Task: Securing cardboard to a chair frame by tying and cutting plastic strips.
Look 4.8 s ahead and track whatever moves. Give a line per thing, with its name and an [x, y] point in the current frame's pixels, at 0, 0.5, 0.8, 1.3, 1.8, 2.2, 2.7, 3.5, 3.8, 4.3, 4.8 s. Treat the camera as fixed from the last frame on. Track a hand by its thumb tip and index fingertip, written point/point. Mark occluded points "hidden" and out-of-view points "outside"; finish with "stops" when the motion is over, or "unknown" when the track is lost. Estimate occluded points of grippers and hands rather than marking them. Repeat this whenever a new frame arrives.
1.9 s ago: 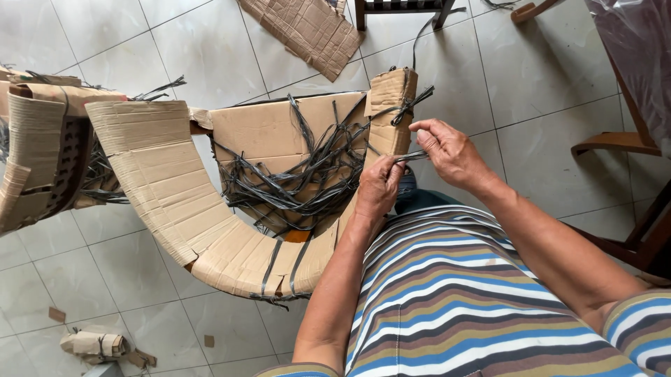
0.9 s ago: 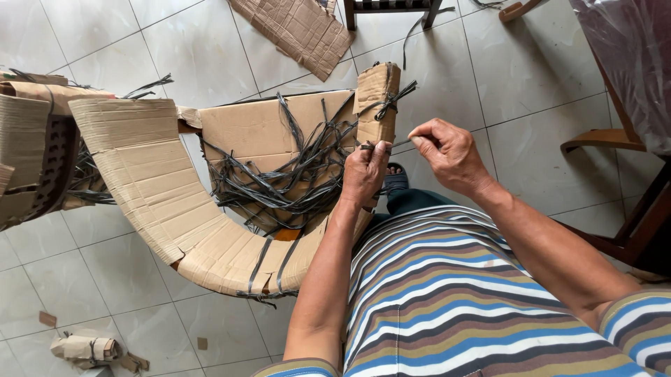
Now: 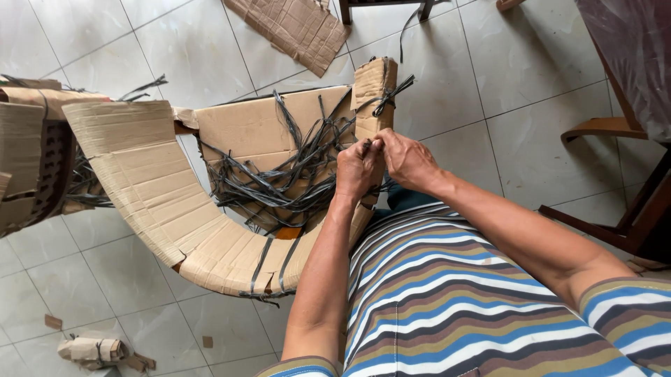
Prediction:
black plastic tying strip: [374, 142] [366, 146] [372, 145] [376, 148] [375, 147] [375, 151] [392, 149] [382, 150] [383, 150] [388, 149] [391, 150]
left hand: [378, 143]/[378, 154] [369, 133]/[374, 151] [372, 121]/[372, 119] [384, 159]/[374, 146] [375, 154]/[376, 156] [358, 152]/[369, 153] [378, 141]/[378, 144] [363, 146]/[358, 135] [375, 164]/[369, 157] [368, 154]/[371, 165] [390, 154]/[390, 146]
right hand: [386, 150]/[376, 144] [376, 157]/[375, 152] [379, 148]/[380, 148] [381, 147]/[378, 149] [381, 144]/[380, 143] [400, 143]/[401, 150] [441, 141]/[443, 150] [413, 137]/[420, 151] [414, 137]/[420, 151] [440, 125]/[440, 141] [408, 138]/[414, 151]

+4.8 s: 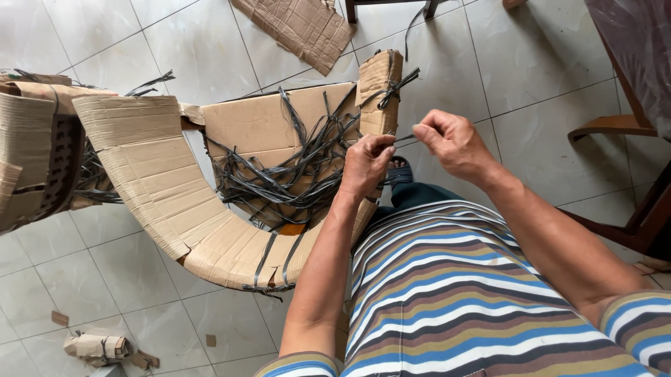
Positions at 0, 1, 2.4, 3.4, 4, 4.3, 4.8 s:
black plastic tying strip: [396, 141] [377, 135] [374, 133] [382, 141] [380, 143] [381, 144] [390, 146]
left hand: [395, 147]/[395, 138] [382, 135]/[383, 138] [378, 142]/[365, 120] [381, 144]/[378, 135] [369, 151]/[369, 147] [367, 155]/[366, 153] [320, 231]/[315, 230]
right hand: [414, 129]/[419, 141] [391, 132]/[388, 137] [380, 133]/[375, 131] [385, 136]/[383, 138] [397, 126]/[400, 133] [399, 128]/[400, 133] [460, 147]/[460, 149]

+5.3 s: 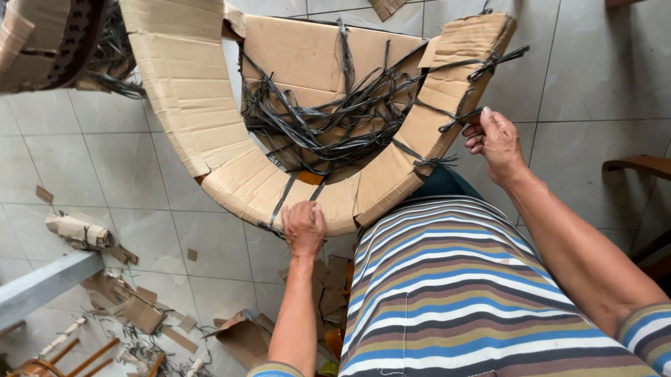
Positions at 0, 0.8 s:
cardboard-wrapped chair with curved backrest: [297, 118] [283, 134]
left hand: [317, 207]/[317, 206] [271, 193]/[264, 187]
right hand: [486, 110]/[471, 121] [468, 125]/[475, 121]

